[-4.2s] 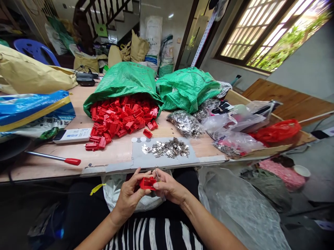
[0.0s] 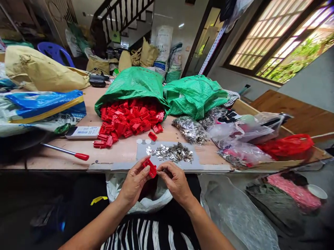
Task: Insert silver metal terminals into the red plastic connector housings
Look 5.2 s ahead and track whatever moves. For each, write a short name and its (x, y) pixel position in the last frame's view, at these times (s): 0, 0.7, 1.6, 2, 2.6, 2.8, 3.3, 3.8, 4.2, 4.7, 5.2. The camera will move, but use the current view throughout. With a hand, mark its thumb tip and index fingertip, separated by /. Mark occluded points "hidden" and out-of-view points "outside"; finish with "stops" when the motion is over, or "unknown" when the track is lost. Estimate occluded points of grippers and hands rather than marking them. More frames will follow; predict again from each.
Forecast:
red plastic connector housing: (150, 168) (149, 170) (143, 164) (143, 164) (144, 170) (145, 173) (146, 174) hidden hidden hidden hidden
red plastic connector housing: (152, 136) (152, 136) (152, 136) (152, 136) (152, 136) (152, 136) (152, 136) (152, 136) (152, 138) (142, 177) (137, 175)
thin metal pick tool: hidden (156, 171) (150, 167) (149, 167) (153, 171) hidden hidden hidden hidden hidden hidden
left hand: (149, 166)/(149, 155) (150, 171)/(150, 161) (146, 167)/(148, 160) (146, 168)/(148, 160) (144, 167)/(142, 167) (142, 167)/(142, 169) (142, 168)/(144, 170) (145, 186)/(145, 180) (144, 183)/(144, 178) (143, 178)/(141, 172) (139, 178)/(136, 171)
right hand: (158, 171)/(157, 172) (158, 173)/(155, 168) (153, 168)/(149, 167) (152, 168)/(149, 168) (155, 174)/(150, 165) (151, 177)/(145, 168) (153, 169)/(146, 172) (159, 145)/(154, 140) (155, 143)/(153, 142) (154, 169)/(149, 166) (160, 148)/(158, 149)

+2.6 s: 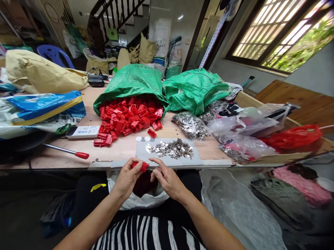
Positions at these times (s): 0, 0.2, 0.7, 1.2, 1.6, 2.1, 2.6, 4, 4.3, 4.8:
red plastic connector housing: (152, 133) (152, 133) (152, 133) (152, 133) (151, 135) (141, 173) (137, 172) (142, 172) (142, 167) (144, 167)
silver metal terminal: hidden hidden hidden hidden hidden hidden hidden hidden (158, 147) (150, 164)
left hand: (143, 163)/(141, 163) (140, 163)/(141, 165) (141, 165)/(143, 167) (145, 182)/(145, 176) (144, 179)/(144, 174) (142, 175)/(140, 169) (138, 174)/(135, 167) (144, 176)/(141, 168) (143, 170)/(141, 163) (145, 169)/(146, 162)
right hand: (154, 170)/(149, 161) (150, 173)/(143, 164) (151, 165)/(145, 168) (158, 142)/(153, 137) (154, 140)/(152, 138) (153, 165)/(149, 162) (159, 144)/(158, 146) (162, 145)/(161, 145) (159, 149)/(158, 150) (151, 165)/(147, 166)

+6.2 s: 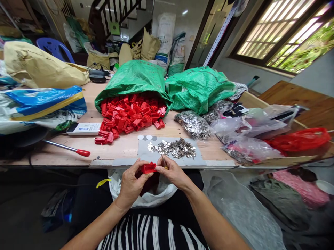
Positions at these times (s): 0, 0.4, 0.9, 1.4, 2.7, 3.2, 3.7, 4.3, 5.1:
red plastic connector housing: (149, 167) (146, 163) (146, 161) (146, 161) (146, 161) (146, 162) (145, 161) (142, 171) (146, 175)
left hand: (150, 171)/(149, 164) (146, 167)/(148, 157) (147, 164)/(152, 153) (146, 165)/(151, 153) (147, 165)/(151, 153) (147, 165)/(151, 152) (146, 164)/(151, 152) (140, 164)/(142, 164) (145, 172)/(141, 172)
right hand: (155, 167)/(159, 167) (159, 163)/(154, 161) (154, 167)/(150, 164) (152, 166)/(148, 164) (153, 166)/(151, 166) (152, 165)/(150, 165) (151, 164)/(149, 164) (154, 170)/(148, 162) (153, 172)/(153, 163)

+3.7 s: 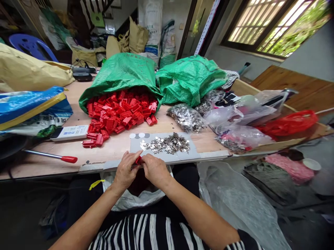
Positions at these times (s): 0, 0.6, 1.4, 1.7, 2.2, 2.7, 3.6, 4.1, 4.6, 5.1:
red plastic connector housing: (138, 160) (133, 171) (138, 176) (135, 175) (135, 175) (137, 172) (133, 166) (135, 159) (136, 160) (132, 164)
left hand: (140, 164)/(143, 151) (130, 165)/(133, 165) (136, 173)/(133, 173) (141, 179)/(133, 170) (141, 178)/(136, 170) (141, 177)/(138, 166) (140, 171)/(136, 160) (139, 164)/(141, 154) (140, 165)/(141, 156) (139, 165)/(136, 158)
right hand: (144, 163)/(142, 163) (146, 170)/(139, 161) (146, 171)/(146, 162) (163, 153)/(159, 151) (160, 150)/(158, 151) (144, 170)/(144, 173) (150, 165)/(143, 161) (147, 163)/(143, 163) (146, 163)/(143, 164) (149, 164)/(144, 162)

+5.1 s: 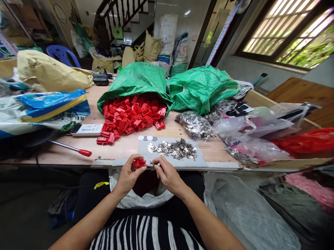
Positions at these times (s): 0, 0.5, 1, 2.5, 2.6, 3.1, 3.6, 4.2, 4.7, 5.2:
red plastic connector housing: (139, 164) (141, 171) (140, 178) hidden hidden hidden hidden hidden hidden hidden
red plastic connector housing: hidden hidden hidden (137, 168) (138, 170) (141, 176) (142, 172) (143, 168) (144, 169) (146, 172)
silver metal terminal: hidden hidden hidden hidden hidden hidden hidden (155, 164) (149, 174) hidden
left hand: (146, 166)/(143, 159) (138, 164)/(141, 165) (142, 172)/(140, 172) (134, 166)/(138, 161) (135, 167)/(139, 161) (144, 181)/(146, 169) (141, 171)/(141, 162) (141, 167)/(142, 156) (144, 168)/(145, 158) (145, 171)/(146, 161)
right hand: (155, 166)/(150, 164) (148, 172)/(142, 167) (145, 160)/(141, 159) (143, 175)/(139, 175) (144, 177)/(139, 177) (144, 176)/(145, 180) (166, 156)/(165, 155) (157, 166)/(154, 165) (151, 175)/(149, 178) (179, 158)/(177, 159)

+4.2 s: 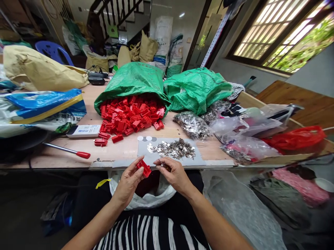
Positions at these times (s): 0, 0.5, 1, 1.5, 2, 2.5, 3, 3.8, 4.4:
red plastic connector housing: (144, 168) (146, 170) (147, 173) (146, 171) (150, 165) (150, 169) stops
silver metal terminal: (156, 164) (151, 175) hidden hidden hidden hidden hidden hidden hidden
silver metal terminal: hidden hidden hidden hidden (171, 158) (156, 166) (156, 166) hidden hidden
left hand: (142, 167)/(143, 157) (145, 169)/(146, 158) (147, 171)/(147, 161) (147, 172)/(144, 163) (153, 170)/(149, 160) (154, 173)/(152, 162) stops
right hand: (158, 166)/(155, 165) (152, 175)/(151, 178) (179, 158)/(177, 158) (174, 154)/(174, 155) (173, 158)/(171, 158) (159, 169)/(155, 168) (160, 170)/(155, 169) (160, 168)/(160, 171) (159, 168)/(160, 172)

